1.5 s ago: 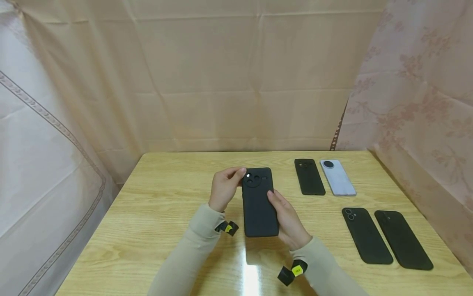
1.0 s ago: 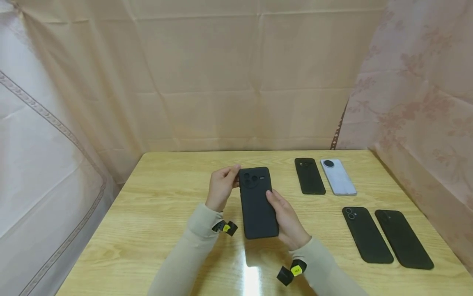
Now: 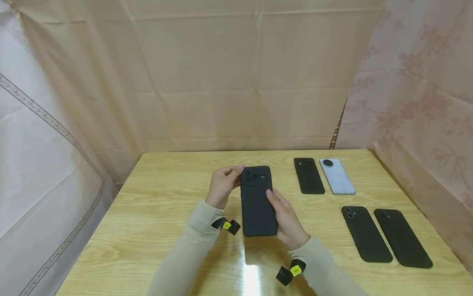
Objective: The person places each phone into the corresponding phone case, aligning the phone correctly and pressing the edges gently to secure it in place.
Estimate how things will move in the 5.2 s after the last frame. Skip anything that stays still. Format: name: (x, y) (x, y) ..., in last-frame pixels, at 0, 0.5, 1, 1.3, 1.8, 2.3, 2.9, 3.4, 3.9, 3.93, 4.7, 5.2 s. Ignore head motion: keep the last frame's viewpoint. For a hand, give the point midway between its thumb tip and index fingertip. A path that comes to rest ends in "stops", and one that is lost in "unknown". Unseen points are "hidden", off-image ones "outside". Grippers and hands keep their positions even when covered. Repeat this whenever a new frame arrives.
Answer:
phone in a black case: (259, 201) (263, 196) (267, 188) (268, 187) (268, 188) (267, 187) (264, 187) stops
left hand: (246, 168) (246, 174) (253, 201) (257, 214) (257, 216) (254, 212) (241, 200) (235, 192) (242, 190) (241, 189) (233, 185) (235, 183)
right hand: (265, 187) (271, 182) (276, 176) (278, 175) (277, 176) (278, 175) (276, 177) (274, 181) (276, 179) (275, 179) (283, 177) (286, 177)

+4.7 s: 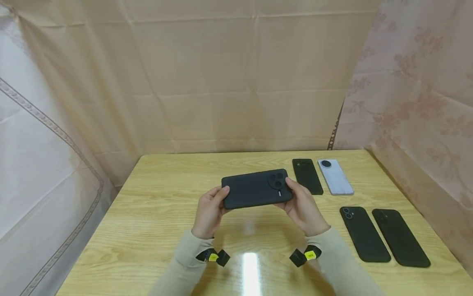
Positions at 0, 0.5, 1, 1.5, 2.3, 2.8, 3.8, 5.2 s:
phone in a black case: (257, 189) (259, 187) (262, 183) (261, 183) (259, 182) (257, 180) (256, 180) (264, 202)
left hand: (232, 186) (234, 184) (238, 191) (236, 193) (234, 192) (233, 192) (234, 191) (252, 196)
right hand: (281, 177) (284, 178) (287, 175) (287, 175) (285, 177) (280, 186) (283, 190) (288, 186)

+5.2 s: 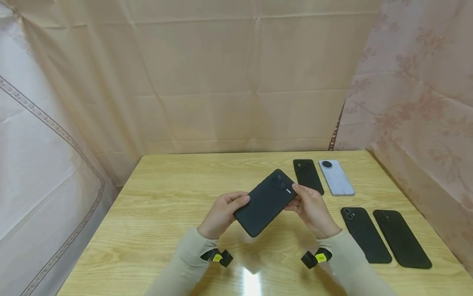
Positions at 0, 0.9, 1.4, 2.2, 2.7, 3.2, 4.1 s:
phone in a black case: (265, 202) (280, 216) (292, 217) (311, 227) (317, 236) (321, 236) (324, 239)
left hand: (253, 197) (271, 209) (281, 212) (298, 228) (303, 236) (307, 236) (309, 238)
right hand: (289, 187) (297, 195) (305, 205) (319, 216) (325, 225) (328, 228) (333, 231)

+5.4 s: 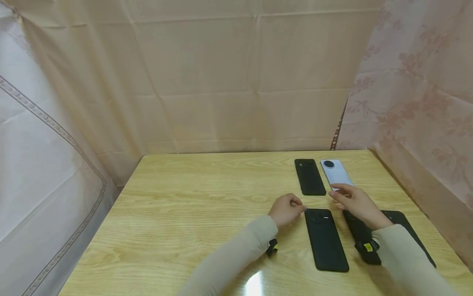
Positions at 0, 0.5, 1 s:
left hand: (305, 208) (307, 193) (317, 195)
right hand: (330, 188) (334, 165) (336, 168)

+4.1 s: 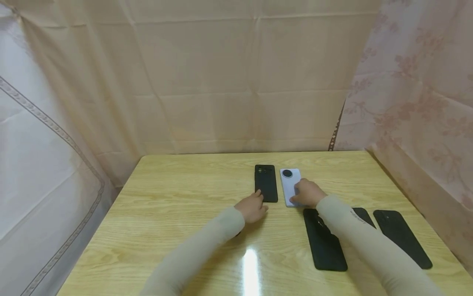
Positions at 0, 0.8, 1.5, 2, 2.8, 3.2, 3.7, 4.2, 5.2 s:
empty black phone case: hidden (251, 194) (246, 202) (244, 210) (240, 220) stops
white phone with round camera: (293, 187) (280, 199) (276, 207) (275, 213) (276, 220) stops
right hand: (294, 198) (282, 212) (279, 220) (278, 227) (278, 234) (278, 216) (280, 199) (278, 203) (275, 209)

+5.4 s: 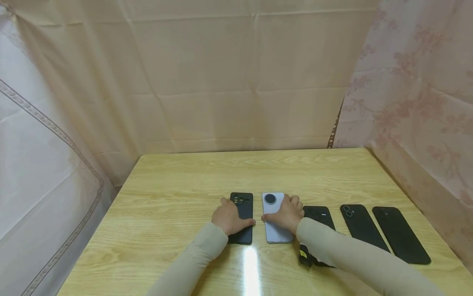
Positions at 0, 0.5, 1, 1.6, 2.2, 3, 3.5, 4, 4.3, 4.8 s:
empty black phone case: (240, 218) (240, 218) (241, 218) (241, 217) (241, 217) (242, 216) (241, 216) (239, 211) (238, 209) (238, 205)
white phone with round camera: (277, 217) (277, 217) (276, 216) (276, 217) (275, 217) (274, 218) (272, 218) (273, 215) (275, 209) (275, 204)
left hand: (241, 213) (243, 212) (244, 212) (243, 212) (243, 210) (239, 209) (238, 206) (235, 202) (234, 198) (233, 195)
right hand: (274, 208) (274, 207) (274, 208) (272, 209) (272, 207) (276, 208) (277, 207) (277, 203) (281, 197) (284, 191)

